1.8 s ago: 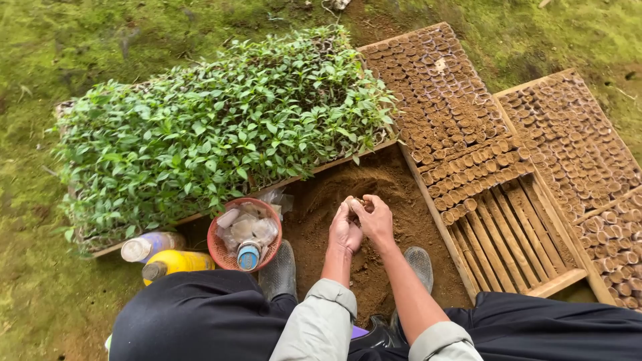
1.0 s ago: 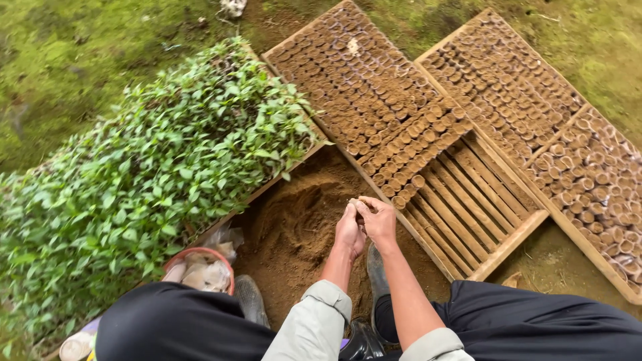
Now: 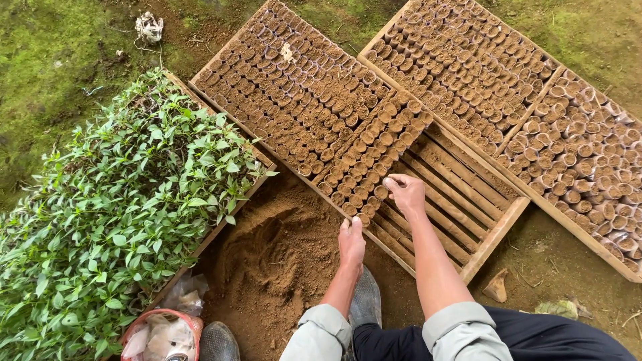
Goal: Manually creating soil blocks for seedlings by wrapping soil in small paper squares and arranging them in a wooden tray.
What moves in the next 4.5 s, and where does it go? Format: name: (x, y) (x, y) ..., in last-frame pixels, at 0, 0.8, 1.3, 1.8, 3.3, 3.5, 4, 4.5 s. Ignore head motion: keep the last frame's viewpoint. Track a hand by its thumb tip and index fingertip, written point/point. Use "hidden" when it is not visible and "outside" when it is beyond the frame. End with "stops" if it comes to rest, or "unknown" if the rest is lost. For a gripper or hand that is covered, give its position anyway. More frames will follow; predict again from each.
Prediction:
small translucent wrapper tube: hidden hidden hidden hidden (200, 304) (197, 304) (216, 289) (237, 284)
left hand: (356, 219)/(345, 223) (357, 221)/(347, 224) (356, 223)/(346, 227) (330, 233)/(327, 234) (222, 312)/(230, 306) (221, 314)/(228, 308) (212, 299)/(224, 295) (238, 282)/(232, 281)
right hand: (385, 180)/(389, 176) (383, 182)/(385, 179) (387, 183)/(390, 179) (380, 187)/(378, 184) (202, 312)/(203, 312) (202, 306)/(204, 308) (220, 296)/(221, 303) (244, 289)/(247, 295)

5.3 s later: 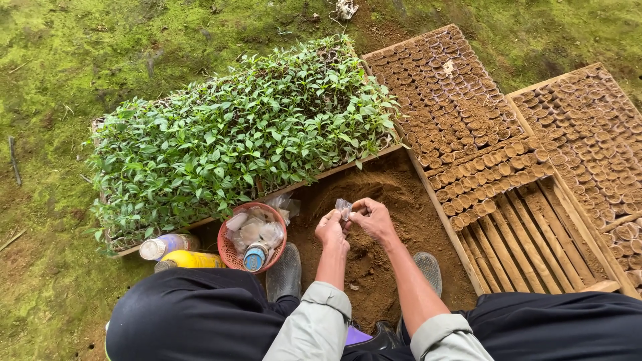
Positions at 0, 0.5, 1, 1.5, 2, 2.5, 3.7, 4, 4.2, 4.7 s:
left hand: (338, 210)/(334, 211) (337, 208)/(341, 211) (343, 211)/(344, 215) (341, 215)/(343, 219) (350, 220)/(341, 207) (343, 218)/(344, 216) (333, 218)/(335, 219) (336, 218)/(338, 218) stops

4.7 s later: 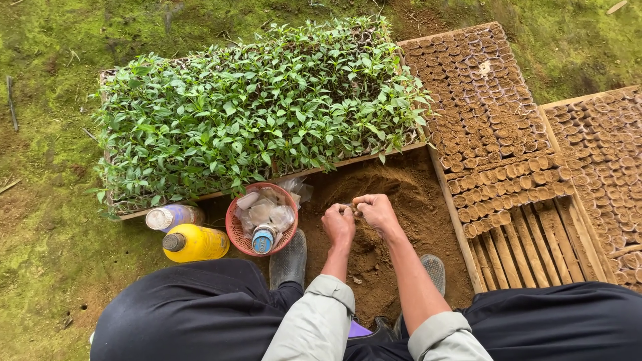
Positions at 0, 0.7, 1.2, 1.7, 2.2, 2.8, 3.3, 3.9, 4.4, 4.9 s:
small translucent wrapper tube: (350, 209) (353, 208) (352, 209) (351, 206) (354, 203) (344, 204) (339, 198) (345, 202) stops
left hand: (349, 210)/(352, 209) (350, 210)/(353, 208) (342, 210)/(347, 213) (342, 200)/(347, 196) (343, 197)/(347, 191) (336, 198)/(341, 194) (331, 194)/(336, 192) (335, 195)/(340, 193) (339, 198)/(343, 194) (340, 198)/(344, 193)
right hand: (361, 208)/(355, 199) (366, 215)/(355, 206) (359, 212)/(356, 209) (361, 214)/(357, 208) (360, 216)/(350, 211) (363, 197)/(363, 185) (351, 217)/(349, 201) (366, 197)/(366, 195) (361, 196)/(358, 190) (363, 198)/(357, 191)

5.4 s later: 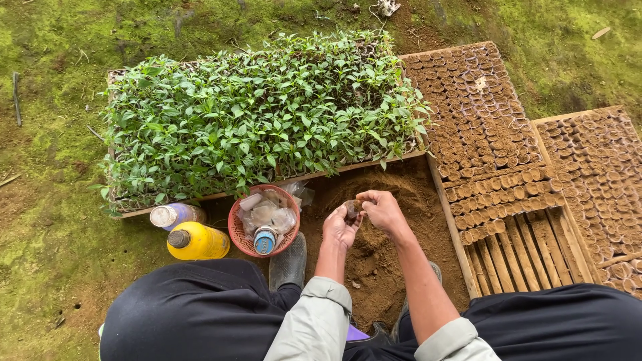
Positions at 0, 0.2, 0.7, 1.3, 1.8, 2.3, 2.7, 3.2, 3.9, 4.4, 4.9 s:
left hand: (342, 205)/(346, 201) (342, 205)/(346, 201) (341, 202)/(345, 199) (338, 202)/(344, 196) (337, 200)/(345, 196) (338, 201)/(346, 198) (342, 201)/(347, 197) (342, 202)/(348, 197) (339, 202)/(344, 199) (331, 201)/(337, 200) (329, 201)/(336, 201)
right hand: (366, 207)/(358, 198) (367, 211)/(353, 205) (365, 204)/(359, 194) (354, 227)/(355, 209) (360, 233)/(359, 228) (364, 198)/(362, 194) (363, 202)/(359, 197) (363, 205)/(354, 198) (361, 208)/(352, 203) (354, 222)/(363, 202) (353, 232)/(356, 215)

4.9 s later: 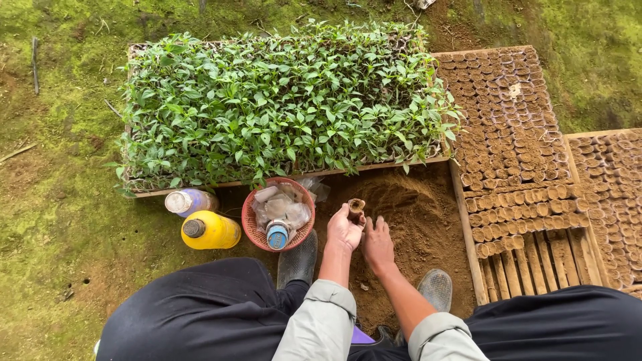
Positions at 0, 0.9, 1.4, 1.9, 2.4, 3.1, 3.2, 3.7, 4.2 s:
small translucent wrapper tube: (356, 209) (364, 210) (367, 210) (367, 210) (362, 210) (367, 209) (368, 210) stops
left hand: (342, 202)/(349, 202) (352, 202)/(359, 200) (354, 201)/(361, 200) (357, 202)/(366, 201) (350, 203)/(356, 203) (355, 200)/(361, 201) (356, 199)/(361, 201) (359, 199)/(366, 198) (362, 201)/(370, 200)
right hand: (363, 235)/(368, 218) (379, 207)/(378, 200) (376, 208)/(372, 200) (368, 207)/(374, 202) (367, 239)/(387, 235) (383, 206)/(381, 200) (381, 205)/(379, 199) (380, 205)/(381, 199) (376, 203)/(376, 201)

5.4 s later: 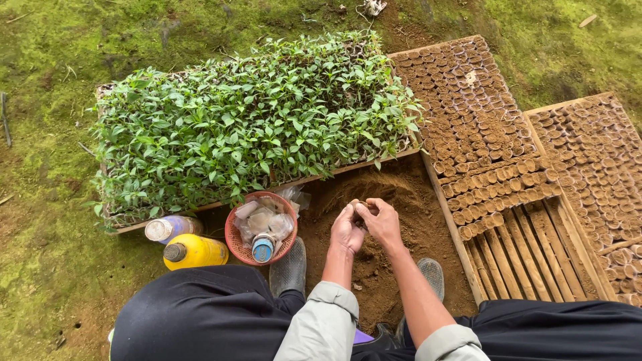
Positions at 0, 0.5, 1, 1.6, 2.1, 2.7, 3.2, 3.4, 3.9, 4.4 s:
small translucent wrapper tube: (359, 213) (371, 213) (391, 217) (461, 213) (505, 218) (498, 214) stops
left hand: (348, 203)/(354, 199) (359, 204)/(367, 200) (384, 206)/(392, 203) (437, 225)/(436, 223) (454, 232)/(447, 231) (449, 233)/(442, 233) (445, 235)/(439, 235) (445, 234)/(439, 235) (442, 234)/(435, 234) (439, 233)/(432, 233)
right hand: (357, 207)/(367, 204) (376, 206)/(381, 209) (396, 209)/(396, 204) (471, 215)/(470, 211) (514, 217)/(513, 216) (497, 212)/(497, 210) (502, 211)/(500, 210) (506, 211)/(500, 215) (499, 210)/(500, 211) (504, 212)/(502, 212)

